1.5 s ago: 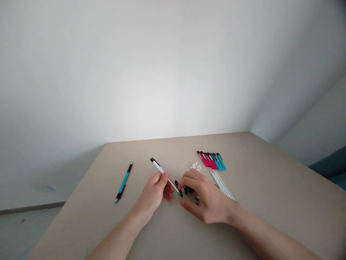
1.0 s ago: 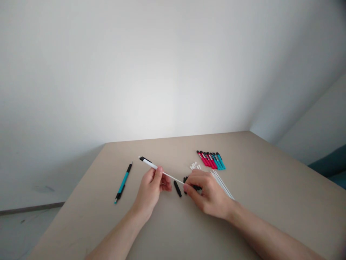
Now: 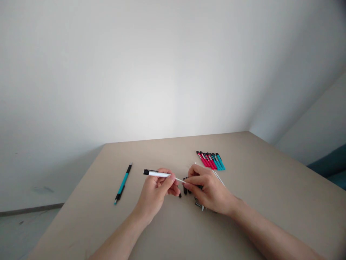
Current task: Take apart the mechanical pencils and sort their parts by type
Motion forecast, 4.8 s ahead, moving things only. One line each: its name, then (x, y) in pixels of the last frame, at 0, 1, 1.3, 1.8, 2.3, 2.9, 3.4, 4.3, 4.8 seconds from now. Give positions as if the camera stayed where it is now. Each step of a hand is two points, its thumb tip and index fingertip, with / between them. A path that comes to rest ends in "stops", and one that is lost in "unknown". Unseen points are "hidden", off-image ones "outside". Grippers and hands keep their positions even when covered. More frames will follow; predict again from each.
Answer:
white pen barrel with black top: (156, 174) (158, 172) (159, 171) (158, 170) (173, 176) (182, 184) (191, 178) (205, 164) (203, 164)
thin white refill: (180, 181) (214, 170) (217, 173) (233, 192) (232, 191) stops
left hand: (175, 175)/(175, 178) (177, 176)/(175, 181) (177, 176)/(175, 182) (177, 176)/(175, 182) (180, 186)/(173, 198) (180, 193)/(178, 199) (180, 191)/(176, 200) (183, 191)/(185, 195) (183, 191)/(185, 197)
right hand: (187, 182)/(189, 192) (225, 171)/(222, 176) (229, 175)/(226, 179) (225, 176)/(226, 180) (194, 169)/(191, 168) (182, 184)/(181, 187) (193, 175)/(189, 177) (197, 164)/(202, 171) (199, 164)/(202, 170)

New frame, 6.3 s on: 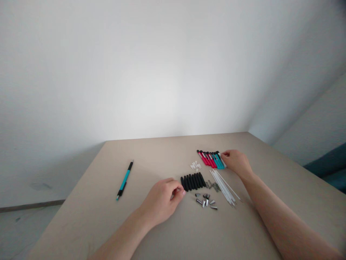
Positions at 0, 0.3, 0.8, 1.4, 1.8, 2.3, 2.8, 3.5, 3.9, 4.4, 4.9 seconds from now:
teal pen with black grip: (125, 179) (125, 179) (125, 179) (125, 179) (125, 179) (125, 179) (125, 179) (160, 166) (177, 184) (181, 180) (182, 181)
silver cone pen tip: (133, 160) (133, 160) (133, 160) (133, 160) (133, 160) (133, 160) (133, 160) (168, 157) hidden hidden hidden
left hand: (183, 190)/(185, 196) (183, 190)/(185, 196) (182, 190)/(184, 197) (181, 190)/(185, 197) (181, 190)/(185, 197) (182, 189)/(185, 197) (158, 170)/(162, 170) (156, 168)/(162, 162) (181, 186)/(183, 184) (180, 181)/(179, 191) (180, 181)/(179, 192)
right hand: (223, 155)/(222, 157) (223, 156)/(221, 158) (221, 156)/(221, 158) (225, 158)/(225, 156) (226, 155)/(223, 155) (223, 156)/(219, 156) (218, 152)/(213, 151) (192, 168)/(187, 162) (188, 179)/(192, 188) (187, 174)/(198, 186) (188, 174)/(197, 184)

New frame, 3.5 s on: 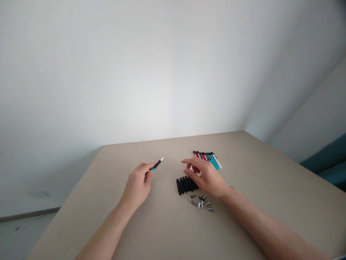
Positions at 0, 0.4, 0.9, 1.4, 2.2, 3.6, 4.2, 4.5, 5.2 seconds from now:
teal pen with black grip: (154, 168) (170, 186) (174, 182) (175, 183) (172, 177) (174, 173) (174, 171) (174, 171) (171, 168)
silver cone pen tip: (162, 159) hidden hidden hidden hidden hidden hidden hidden (193, 163)
left hand: (150, 170)/(157, 165) (175, 188)/(177, 186) (173, 183)/(173, 194) (174, 183)/(173, 194) (163, 172)/(162, 187) (160, 171)/(159, 186) (162, 172)/(162, 179) stops
right hand: (186, 170)/(182, 163) (182, 180)/(186, 190) (181, 176)/(192, 187) (182, 176)/(192, 186) (189, 166)/(198, 180) (190, 166)/(198, 176) (192, 162)/(196, 175) (192, 162)/(195, 175) (193, 163)/(194, 167)

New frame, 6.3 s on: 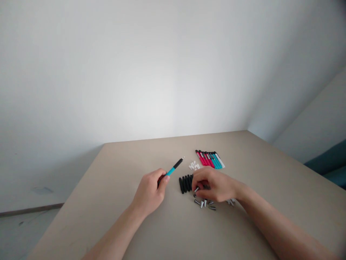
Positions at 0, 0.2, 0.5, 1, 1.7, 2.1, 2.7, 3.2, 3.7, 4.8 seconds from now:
teal pen with black grip: (170, 172) (170, 172) (170, 172) (175, 178) (177, 178) (177, 178) (178, 180) (177, 186) (179, 179) (180, 175)
left hand: (168, 176)/(166, 185) (168, 176)/(166, 185) (168, 177)/(166, 186) (173, 181)/(173, 186) (173, 180)/(175, 184) (174, 180)/(175, 182) (173, 181)/(171, 194) (174, 182)/(172, 199) (175, 181)/(176, 181) (168, 173)/(163, 189)
right hand: (199, 193)/(195, 195) (203, 199)/(197, 201) (204, 199)/(197, 199) (193, 172)/(197, 182) (191, 169)/(203, 177) (190, 171)/(198, 184) (190, 173)/(196, 186) (191, 177)/(199, 189) (189, 172)/(195, 188) (192, 171)/(199, 181)

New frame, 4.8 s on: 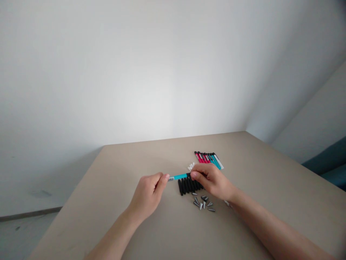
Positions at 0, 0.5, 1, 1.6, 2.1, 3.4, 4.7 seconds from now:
teal pen with black grip: (179, 177) (178, 176) (176, 177) (180, 177) (178, 177) (173, 182) (179, 187)
left hand: (168, 175)/(163, 192) (168, 180)/(165, 186) (167, 176)/(165, 186) (166, 178)/(158, 192) (169, 174)/(166, 187) (164, 179)/(166, 190) (176, 186)/(175, 193)
right hand: (191, 173)/(198, 183) (193, 170)/(199, 183) (190, 171)/(202, 183) (191, 170)/(198, 184) (191, 173)/(195, 181) (184, 175)/(197, 192) (187, 191)/(197, 202)

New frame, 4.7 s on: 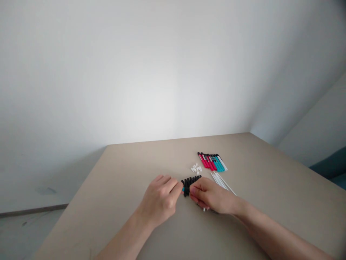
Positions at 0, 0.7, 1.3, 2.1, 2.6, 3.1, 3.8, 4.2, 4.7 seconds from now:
teal pen with black grip: (183, 188) (181, 190) (174, 182) (181, 187) (180, 193) (181, 181) (185, 183) (186, 186) (185, 186)
left hand: (179, 188)/(178, 194) (175, 190)/(176, 199) (173, 181)/(173, 186) (178, 189)/(180, 194) (181, 182)/(187, 188) (169, 173)/(171, 173) (172, 178)/(161, 195) (177, 187)/(178, 187) (178, 187)/(177, 195)
right hand: (190, 193)/(201, 204) (191, 192)/(194, 200) (185, 178)/(187, 200) (186, 184)/(200, 200) (186, 189)/(188, 189) (187, 188)/(186, 196) (191, 182)/(195, 192) (190, 181)/(195, 198) (191, 184)/(195, 194)

